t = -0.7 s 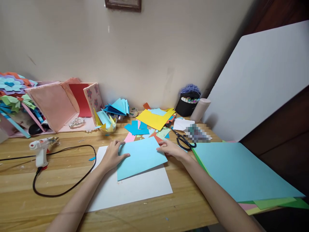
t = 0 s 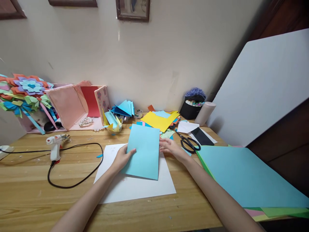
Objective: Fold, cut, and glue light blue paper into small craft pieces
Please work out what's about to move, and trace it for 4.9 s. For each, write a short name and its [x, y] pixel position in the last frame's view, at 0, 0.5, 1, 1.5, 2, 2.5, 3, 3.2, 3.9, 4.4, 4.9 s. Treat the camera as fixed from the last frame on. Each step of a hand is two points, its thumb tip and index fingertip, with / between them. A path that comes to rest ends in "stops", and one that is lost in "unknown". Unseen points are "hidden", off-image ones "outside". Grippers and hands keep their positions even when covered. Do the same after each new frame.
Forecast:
light blue paper piece with a fold: [143, 151] [144, 150] [146, 156] [153, 160] [151, 162] [158, 165] [142, 158] [144, 158] [143, 158] [143, 158] [147, 154]
left hand: [136, 149]/[137, 147] [137, 148]/[137, 145] [139, 151]/[140, 149] [140, 151]/[142, 159] [142, 151]/[145, 154] [142, 154]/[143, 158] [123, 150]/[125, 142] [139, 147]/[141, 141] [141, 144]/[141, 137] [140, 144]/[141, 137] [142, 151]/[142, 141]
right hand: [159, 144]/[157, 143] [156, 144]/[156, 149] [161, 139]/[164, 145] [165, 139]/[162, 140] [155, 144]/[156, 139] [167, 146]/[160, 141] [165, 149]/[166, 149] [163, 141]/[165, 145] [165, 146]/[171, 152] [167, 152]/[172, 157] [167, 144]/[167, 146]

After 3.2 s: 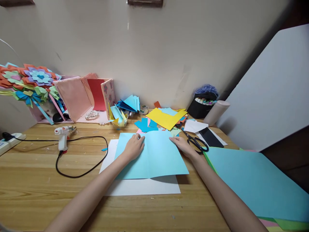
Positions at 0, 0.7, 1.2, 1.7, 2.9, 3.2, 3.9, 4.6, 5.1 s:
light blue paper piece with a fold: [149, 155] [148, 156] [148, 155] [152, 152] [184, 150] [155, 135] [154, 140] [145, 145] [146, 146]
left hand: [143, 144]/[146, 138] [145, 140]/[146, 133] [145, 141]/[146, 133] [146, 148]/[147, 138] [147, 149]/[148, 141] [138, 141]/[144, 140] [143, 143]/[140, 148] [143, 142]/[145, 148] [141, 143]/[140, 148]
right hand: [169, 139]/[171, 143] [171, 145]/[177, 152] [172, 151]/[178, 157] [173, 143]/[173, 145] [193, 160]/[190, 156] [167, 141]/[164, 142] [166, 143]/[165, 138] [160, 157]/[146, 148] unknown

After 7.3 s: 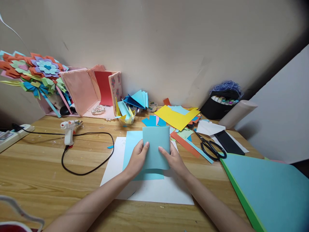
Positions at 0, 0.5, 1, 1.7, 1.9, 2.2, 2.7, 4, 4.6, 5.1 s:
light blue paper piece with a fold: [156, 148] [156, 148] [157, 153] [159, 157] [157, 154] [157, 153] [157, 150] [154, 140] [159, 132] [159, 134]
left hand: [149, 142]/[154, 140] [149, 143]/[153, 143] [148, 145]/[146, 152] [153, 146]/[151, 154] [151, 145]/[148, 152] [151, 144]/[149, 151] [155, 149]/[154, 144] [152, 144]/[151, 142] [157, 147]/[152, 147] [159, 148]/[156, 154]
right hand: [161, 146]/[160, 136] [160, 147]/[159, 137] [163, 145]/[162, 141] [175, 134]/[174, 144] [167, 140]/[165, 144] [166, 140]/[165, 148] [166, 141]/[164, 148] [160, 152]/[160, 153] [154, 151]/[154, 151] [158, 149]/[157, 151]

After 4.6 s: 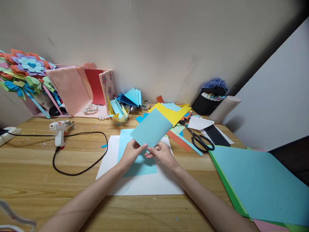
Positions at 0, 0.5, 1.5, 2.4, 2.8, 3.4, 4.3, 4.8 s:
light blue paper piece with a fold: [152, 129] [151, 131] [146, 129] [150, 130] [152, 128] [152, 133] [148, 145] [155, 155]
left hand: [149, 143]/[145, 144] [151, 144]/[149, 150] [145, 142]/[141, 152] [145, 144]/[144, 147] [137, 137]/[138, 140] [136, 137]/[136, 140] [139, 137]/[140, 139] [142, 136]/[156, 141]
right hand: [147, 147]/[147, 147] [150, 145]/[150, 147] [170, 129]/[169, 132] [156, 139]/[158, 142] [157, 138]/[158, 139] [170, 132]/[168, 129] [159, 136]/[154, 132] [153, 142]/[151, 140]

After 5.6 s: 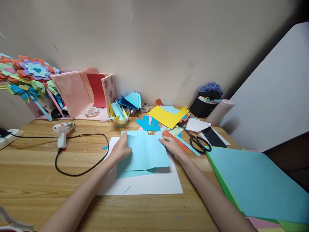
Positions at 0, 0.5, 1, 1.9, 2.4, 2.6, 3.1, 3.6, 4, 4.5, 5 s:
light blue paper piece with a fold: [145, 152] [146, 153] [147, 153] [155, 148] [149, 150] [141, 152] [136, 148] [161, 158] [215, 159] [198, 151] [156, 142]
light blue half sheet of paper: [134, 172] [134, 172] [134, 172] [134, 172] [134, 172] [134, 172] [134, 172] [176, 156] [264, 179] [270, 190] [270, 190]
small light blue paper rectangle: hidden hidden hidden [128, 149] [128, 149] [128, 149] [133, 162] [165, 167] [232, 177] [208, 165] [136, 137]
left hand: [129, 148]/[130, 132] [135, 147]/[144, 138] [137, 146]/[143, 138] [142, 148]/[143, 137] [129, 135]/[129, 136] [133, 139]/[130, 137] [135, 148]/[129, 134] [153, 148]/[149, 146] [208, 151]/[200, 149] [187, 142]/[183, 143] [131, 134]/[130, 133]
right hand: [159, 139]/[165, 144] [159, 140]/[165, 146] [160, 145]/[162, 149] [162, 151]/[162, 152] [154, 151]/[152, 152] [144, 152]/[143, 153] [147, 142]/[147, 144] [179, 143]/[182, 148] [289, 185]/[289, 182] [218, 152]/[219, 151] [168, 132]/[169, 131]

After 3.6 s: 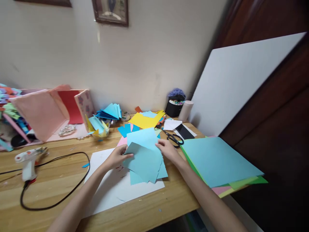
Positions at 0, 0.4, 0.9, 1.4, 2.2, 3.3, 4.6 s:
light blue paper piece with a fold: [143, 162] [184, 151] [171, 148] [137, 148] [124, 155] [127, 160] [129, 165]
light blue half sheet of paper: [149, 156] [218, 158] [221, 164] [221, 164] hidden hidden hidden
small light blue paper rectangle: [141, 168] [191, 161] [177, 157] [116, 148] stops
left hand: [134, 154]/[131, 153] [177, 146]/[174, 145] [161, 142]/[160, 144] [112, 146]/[112, 145] [114, 148]/[123, 146] [124, 154]/[128, 153] [128, 156]/[130, 158]
right hand: [156, 144]/[159, 148] [232, 157]/[233, 156] [185, 145]/[187, 144] [146, 137]/[147, 136] [136, 161]/[121, 154] [134, 154]/[130, 149] [135, 149]/[140, 157]

